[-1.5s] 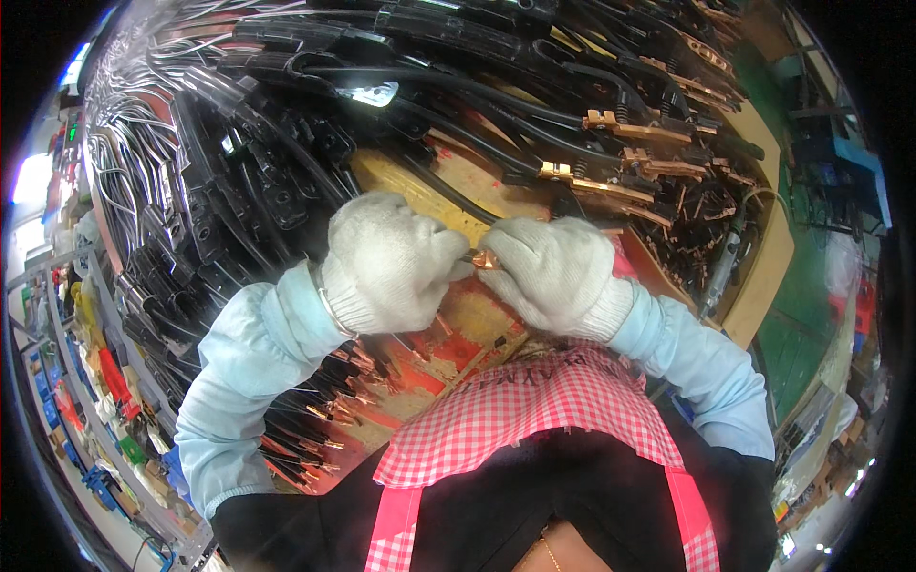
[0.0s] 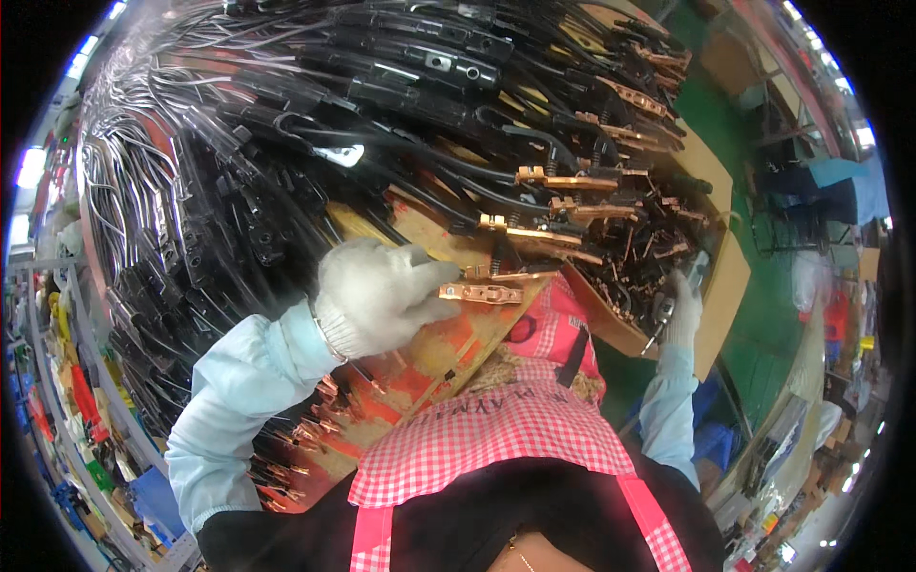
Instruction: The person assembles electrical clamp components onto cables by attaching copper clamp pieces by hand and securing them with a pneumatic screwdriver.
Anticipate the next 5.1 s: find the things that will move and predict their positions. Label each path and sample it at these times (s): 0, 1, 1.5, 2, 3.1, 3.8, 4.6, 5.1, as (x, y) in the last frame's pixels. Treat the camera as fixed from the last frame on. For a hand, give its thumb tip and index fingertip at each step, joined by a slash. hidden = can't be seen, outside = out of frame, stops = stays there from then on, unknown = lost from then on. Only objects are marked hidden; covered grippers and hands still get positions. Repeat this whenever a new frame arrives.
silver pneumatic screwdriver: (673, 303) (642, 296) (634, 328) (631, 337) (701, 214) (672, 297) stops
copper clamp: (482, 292) (482, 283) (485, 287) (485, 285) (556, 247) (534, 248) stops
black cable with handle sleeve: (308, 229) (324, 227) (335, 232) (334, 231) (387, 195) (398, 209) stops
left hand: (439, 312)/(443, 275) (435, 303)/(428, 283) (440, 308)/(445, 281) (439, 306)/(439, 282) (521, 232)/(527, 213) (373, 471)/(364, 450) (371, 467)/(377, 442) (366, 463)/(368, 450)
right hand: (671, 271)/(671, 274) (539, 320)/(585, 235) (520, 340)/(567, 281) (527, 354)/(542, 284) (684, 186)/(701, 174) (604, 316)/(614, 283) (604, 322)/(616, 312) (582, 303)/(588, 293)

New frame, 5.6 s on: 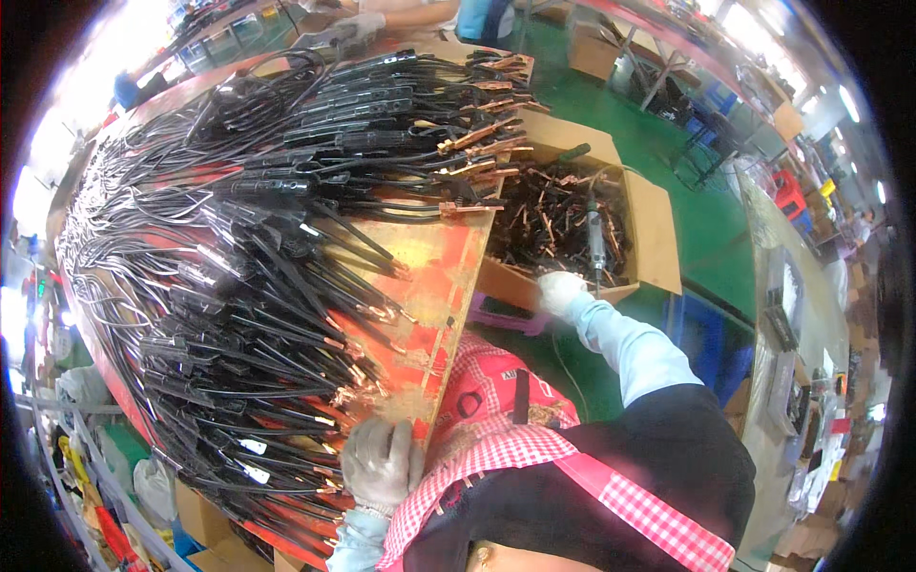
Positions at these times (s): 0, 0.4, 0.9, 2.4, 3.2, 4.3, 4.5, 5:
cardboard box of copper clamps: (570, 222) (556, 264) (565, 259) stops
black cable with handle sleeve: hidden hidden hidden (324, 265) (356, 257) (327, 229) stops
left hand: (414, 452)/(409, 426) (416, 430)/(406, 413) (427, 428)/(412, 409) (370, 337)/(344, 301) (287, 367)/(285, 339) (392, 251)/(391, 246) (392, 258)/(388, 257) (400, 272)/(390, 265)
right hand: (547, 299)/(546, 293) (531, 351)/(531, 347) (487, 299)/(484, 289) (372, 299)/(357, 269) (418, 284)/(411, 274) (420, 245)/(422, 221) (419, 255)/(427, 257) (529, 271)/(538, 264)

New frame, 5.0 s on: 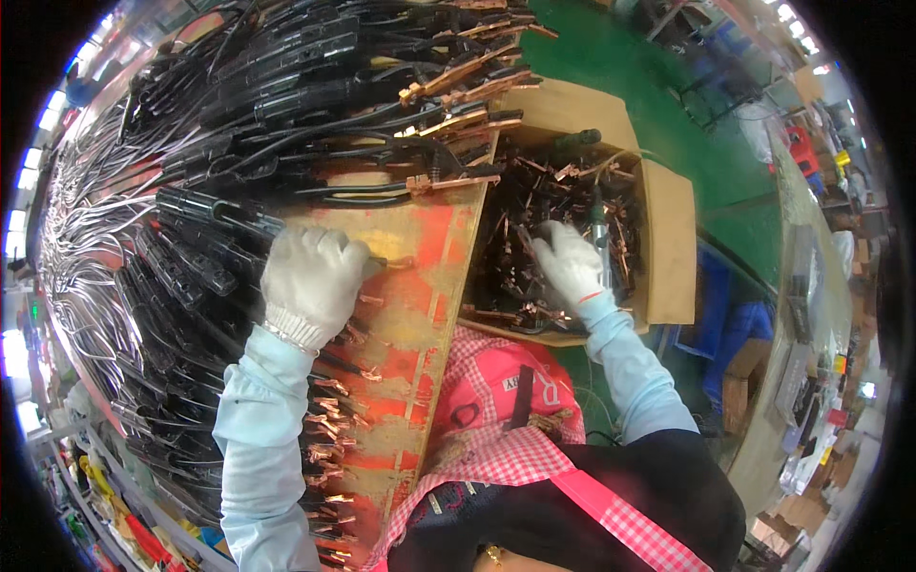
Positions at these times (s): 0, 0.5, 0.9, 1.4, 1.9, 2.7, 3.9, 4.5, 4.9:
silver pneumatic screwdriver: (600, 236) (600, 236) (600, 236) (600, 236) (600, 236) (600, 236) hidden (603, 222) (583, 160)
copper clamp: hidden hidden hidden (517, 233) (456, 253) (438, 273) (465, 254) (462, 241) (468, 248)
black cable with handle sleeve: (265, 225) (281, 239) (275, 233) (244, 253) (260, 261) (270, 242) (271, 234) stops
left hand: (362, 269)/(347, 264) (363, 261)/(357, 263) (355, 268)/(352, 265) (363, 293)/(357, 274) (378, 286)/(383, 266) (391, 293)/(382, 303) (404, 292)/(393, 248) (407, 277)/(401, 256) (408, 279)/(399, 265)
right hand: (531, 239)/(542, 229) (532, 265)/(537, 234) (560, 250)/(549, 228) (473, 245)/(478, 220) (428, 287)/(423, 248) (417, 289)/(398, 264) (551, 238)/(584, 197) (633, 177)/(598, 167) (498, 163)/(499, 105)

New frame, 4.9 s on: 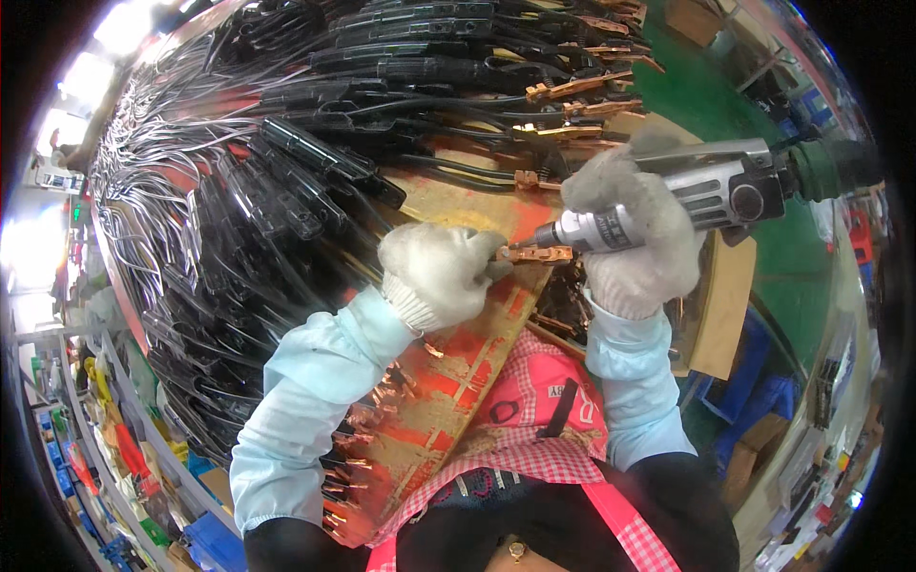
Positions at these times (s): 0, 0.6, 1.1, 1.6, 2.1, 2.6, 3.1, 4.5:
silver pneumatic screwdriver: (687, 200) (663, 202) (659, 231) (662, 243) (675, 256) hidden hidden (667, 299)
copper clamp: (538, 255) (538, 261) (536, 265) (533, 263) (531, 256) (572, 189) (569, 217) (569, 217)
black cable with handle sleeve: (375, 189) (380, 191) (380, 192) (378, 190) (375, 194) (403, 157) (429, 164) (429, 164)
black cable with handle sleeve: hidden hidden hidden hidden hidden hidden (396, 236) (337, 219)
left hand: (496, 265)/(489, 250) (491, 275)/(492, 253) (486, 280)/(495, 256) (483, 276)/(494, 252) (499, 261)/(496, 241) (537, 219)/(542, 174) (436, 421)/(441, 396) (452, 265)/(456, 252)
right hand: (624, 183)/(630, 133) (618, 207)/(615, 159) (597, 238)/(629, 179) (577, 241)/(615, 187) (668, 228)/(661, 236) (631, 260)/(649, 239) (644, 208)/(640, 198) (483, 279)/(485, 246)

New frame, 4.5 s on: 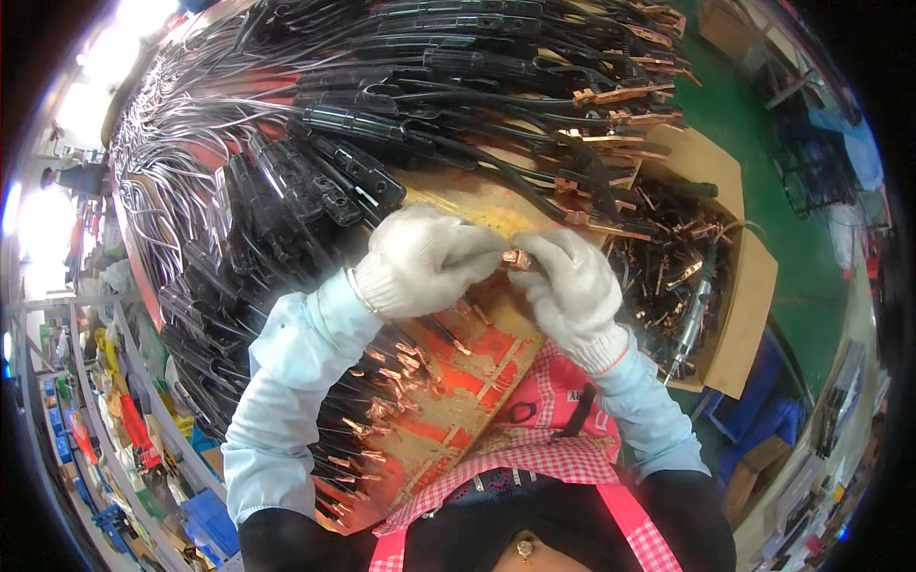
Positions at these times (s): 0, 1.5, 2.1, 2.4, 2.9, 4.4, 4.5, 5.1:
silver pneumatic screwdriver: (694, 315) (703, 287) (692, 274) (693, 196) (673, 198) (714, 297) (713, 299) hidden
copper clamp: (521, 259) (535, 258) (529, 254) (531, 250) (529, 251) (594, 135) (596, 150) (569, 176)
black cable with handle sleeve: (375, 207) (362, 206) (365, 204) (370, 206) (368, 213) (410, 154) (429, 149) (433, 176)
left hand: (487, 263)/(492, 251) (492, 270)/(494, 226) (490, 259)/(493, 234) (491, 258)/(484, 241) (486, 263)/(486, 243) (531, 157)/(527, 134) (546, 171)/(539, 134) (519, 371)/(541, 338)
right hand: (516, 280)/(522, 246) (678, 283)/(713, 260) (734, 222)/(719, 213) (657, 167)/(637, 127) (601, 193)/(615, 131) (695, 295)/(708, 297) (698, 303)/(717, 301) (626, 245)/(640, 228)

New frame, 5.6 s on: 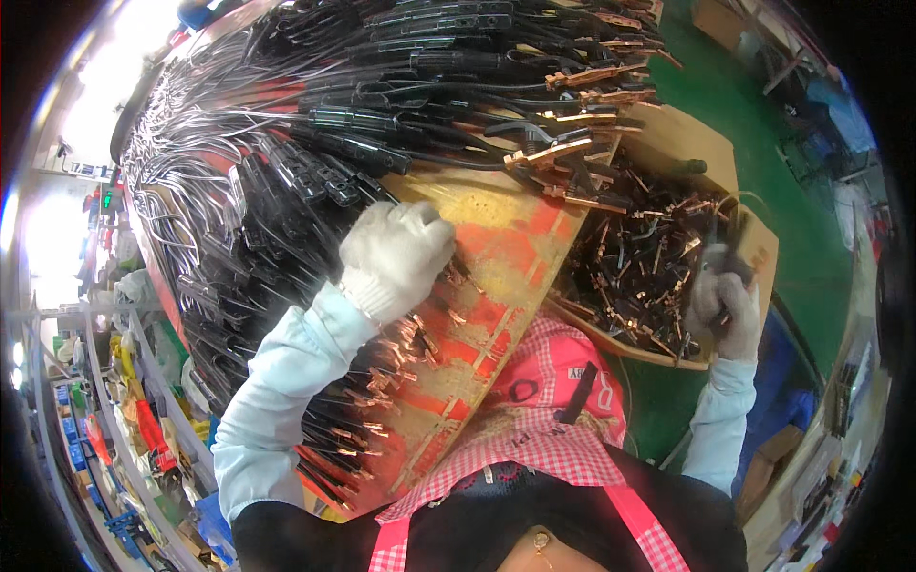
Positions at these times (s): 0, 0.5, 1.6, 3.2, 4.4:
silver pneumatic screwdriver: hidden (696, 280) (696, 280) (696, 280) (661, 161)
copper clamp: (727, 279) (550, 264) (523, 243) (512, 245) (523, 239)
left hand: (446, 251)/(442, 241) (436, 246)/(422, 233) (489, 243)/(502, 229) (483, 264)/(477, 236) (490, 256)/(484, 232)
right hand: (716, 266)/(703, 246) (550, 278)/(552, 249) (518, 261)/(523, 228) (518, 259)/(522, 212) (615, 181)/(576, 127)

